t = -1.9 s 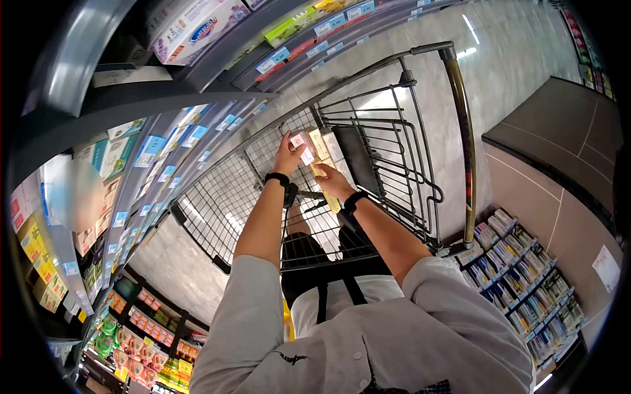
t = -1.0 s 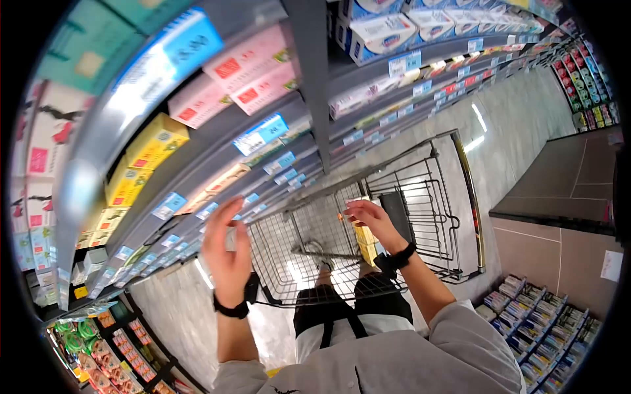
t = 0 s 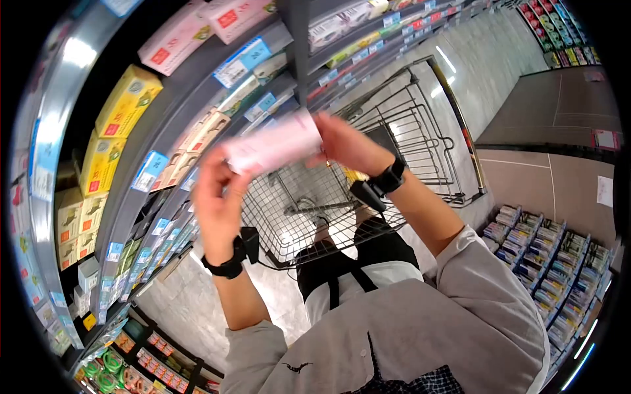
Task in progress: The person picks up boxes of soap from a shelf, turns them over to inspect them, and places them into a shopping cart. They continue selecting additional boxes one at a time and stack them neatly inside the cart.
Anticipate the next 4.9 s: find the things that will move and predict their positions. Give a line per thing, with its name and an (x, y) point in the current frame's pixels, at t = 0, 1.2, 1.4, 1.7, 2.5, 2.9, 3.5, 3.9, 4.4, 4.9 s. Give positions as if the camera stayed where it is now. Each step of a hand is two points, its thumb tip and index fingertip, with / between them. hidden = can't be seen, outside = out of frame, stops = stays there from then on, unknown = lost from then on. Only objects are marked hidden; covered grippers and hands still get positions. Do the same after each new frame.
pink soap box: (273, 144) (357, 195) (356, 191) (356, 191) (356, 191) (356, 191) hidden hidden hidden hidden
pink soap box: (240, 17) (240, 17) (240, 17) (240, 17) (212, 133) (355, 207) (358, 201) (404, 149) stops
left hand: (246, 168)/(227, 141) (351, 185)/(348, 183) (327, 150)/(325, 145) (214, 29)/(202, 13) (189, 156)/(151, 144) (344, 199)/(338, 185) (358, 188)/(350, 186) (347, 190)/(343, 192) (280, 237)/(278, 235) (330, 250)/(318, 248)
right hand: (320, 107)/(291, 124) (366, 194)/(368, 200) (365, 173)/(362, 173) (359, 82)/(339, 69) (331, 112)/(311, 109) (351, 202)/(342, 196) (366, 207)/(367, 209) (382, 187)/(380, 185) (465, 184)/(476, 169) (471, 173)/(477, 158)

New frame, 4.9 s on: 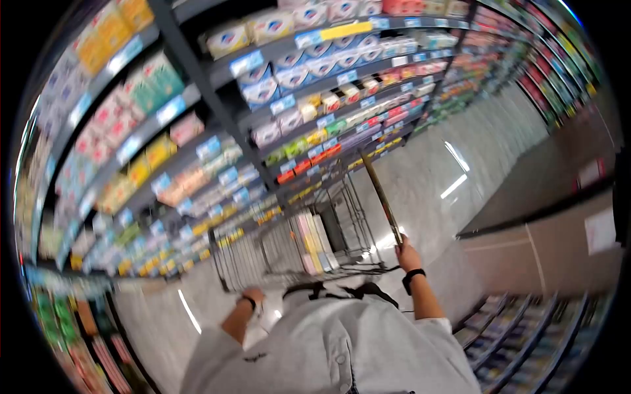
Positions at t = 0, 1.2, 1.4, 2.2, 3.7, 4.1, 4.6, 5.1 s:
wire shopping cart: (306, 236) (357, 221) (356, 213) (359, 203) stops
white and blue soap box: hidden hidden hidden (248, 75) (331, 198) (352, 198) (353, 204) (353, 204)
left hand: (265, 293)/(259, 291) (317, 288)/(304, 281) (310, 273)/(297, 261) (265, 117)/(257, 102) (333, 199)/(323, 192) (353, 198)/(346, 196) (352, 213)/(351, 212) (263, 112)/(260, 100)
right hand: (397, 245)/(405, 232) (447, 198)/(449, 191) (446, 197)/(451, 189) (325, 106)/(320, 98) (335, 201)/(335, 199) (363, 203)/(361, 203) (361, 208)/(360, 209) (312, 125)/(304, 118)

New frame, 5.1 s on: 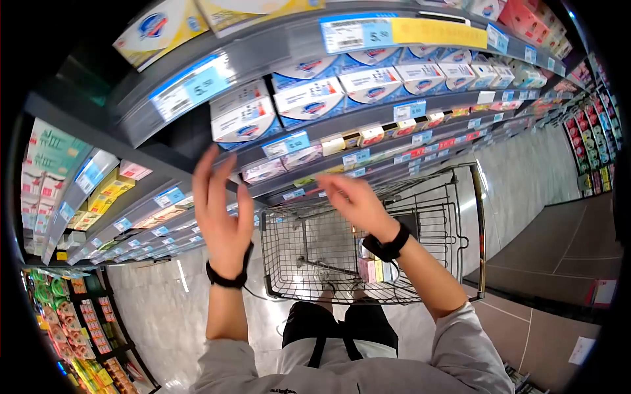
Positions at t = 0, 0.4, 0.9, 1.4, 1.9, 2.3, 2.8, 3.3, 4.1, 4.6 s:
white and blue soap box: (244, 122) (244, 127) (245, 211) (364, 254) (368, 247) stops
white and blue soap box: (310, 100) (310, 100) (310, 100) (310, 100) (310, 100) (310, 100) (310, 100) (307, 105) (366, 250) (359, 227)
left hand: (239, 184)/(233, 157) (247, 167)/(231, 130) (236, 229)/(208, 181) (368, 250)/(366, 244) (371, 244)/(362, 233) (345, 214)/(351, 205) (276, 120)/(265, 93) (283, 124)/(279, 100) (361, 246)/(355, 234) (360, 224)/(353, 214)
right hand: (332, 192)/(322, 175) (278, 157)/(280, 106) (310, 229)/(306, 182) (367, 261)/(369, 253) (374, 254)/(372, 256) (375, 262)/(370, 260) (351, 150)/(347, 119) (350, 137)/(346, 107) (370, 250)/(371, 249) (369, 237)/(368, 233)

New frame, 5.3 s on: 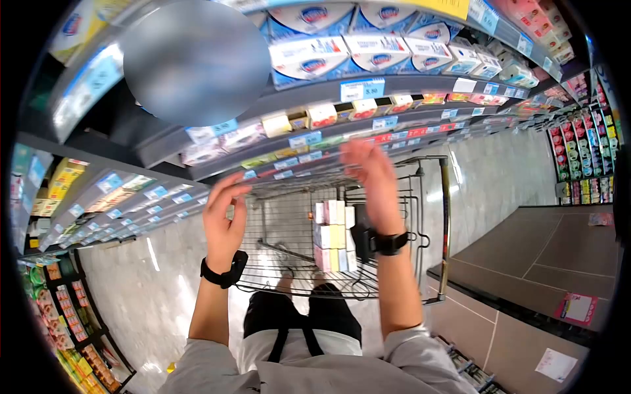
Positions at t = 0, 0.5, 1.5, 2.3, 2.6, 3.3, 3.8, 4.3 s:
white and blue soap box: hidden (226, 38) (321, 224) hidden hidden hidden hidden hidden
white and blue soap box: hidden (233, 62) (233, 62) (233, 62) (233, 62) (288, 218) (311, 269) (307, 252)
left hand: (242, 197)/(249, 186) (204, 51)/(199, 36) (322, 217)/(318, 215) (314, 210)/(317, 202) (255, 177)/(268, 161) (279, 13)/(263, 2) (290, 261)/(296, 244) (309, 250)/(304, 233)
right hand: (365, 151)/(352, 142) (256, 77)/(268, 41) (324, 230)/(326, 224) (347, 241)/(340, 239) (361, 215)/(353, 213) (318, 35)/(354, 13) (329, 261)/(315, 259) (318, 250)/(317, 250)

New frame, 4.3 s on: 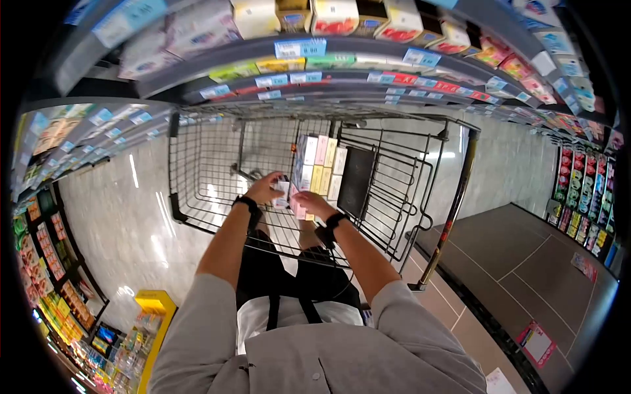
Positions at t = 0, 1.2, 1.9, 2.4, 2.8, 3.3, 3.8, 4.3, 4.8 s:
white and blue soap box: (281, 194) (332, 345) (332, 345) hidden hidden hidden hidden hidden hidden
white and blue soap box: hidden hidden (184, 6) (284, 193) (290, 200) (294, 206) stops
right hand: (294, 196)/(293, 193) (496, 22)/outside (454, 23)/(380, 12) (287, 199)/(291, 192) (299, 205)/(299, 206) (320, 198)/(317, 196) unknown

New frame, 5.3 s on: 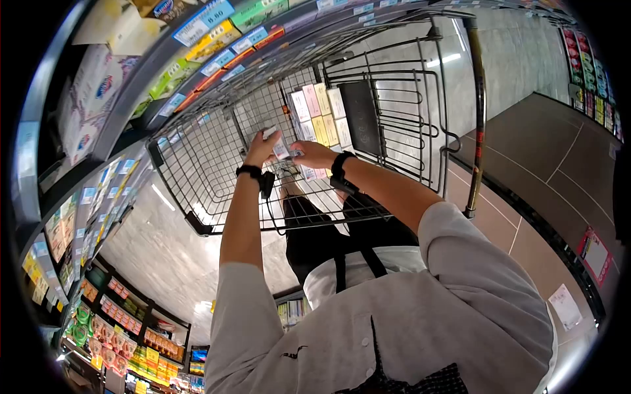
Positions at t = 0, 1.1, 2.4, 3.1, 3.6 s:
white and blue soap box: (280, 147) (289, 137) hidden hidden hidden
left hand: (281, 128)/(274, 129) (259, 126)/(256, 120) unknown

